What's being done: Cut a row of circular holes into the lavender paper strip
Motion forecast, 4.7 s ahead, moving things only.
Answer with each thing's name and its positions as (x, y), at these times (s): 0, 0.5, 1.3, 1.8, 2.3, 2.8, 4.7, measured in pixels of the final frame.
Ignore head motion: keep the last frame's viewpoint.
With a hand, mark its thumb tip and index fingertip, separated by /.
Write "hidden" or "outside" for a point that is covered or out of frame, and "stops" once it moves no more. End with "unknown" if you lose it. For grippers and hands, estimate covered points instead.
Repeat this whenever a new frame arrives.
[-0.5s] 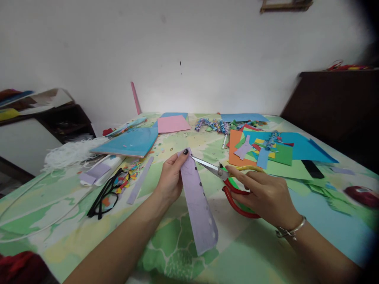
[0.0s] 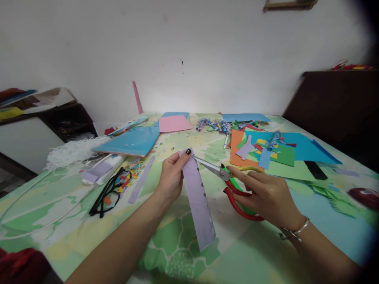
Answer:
lavender paper strip with holes: (198, 200) (199, 200) (206, 199) (205, 175) (220, 179) (219, 179) (206, 173)
scissors with red and yellow handles: (229, 177) (229, 176) (255, 166) (257, 169) stops
left hand: (188, 151)/(191, 150) (188, 151)/(191, 150) (191, 151)/(194, 150) (187, 148)/(189, 144) (198, 159)/(208, 152) (219, 180)/(222, 173) (207, 171)/(206, 167)
right hand: (232, 186)/(229, 169) (234, 184)/(230, 170) (254, 169)/(258, 159) (227, 188)/(223, 173) (250, 169)/(243, 161) (235, 175)/(232, 158) (337, 163)/(343, 164)

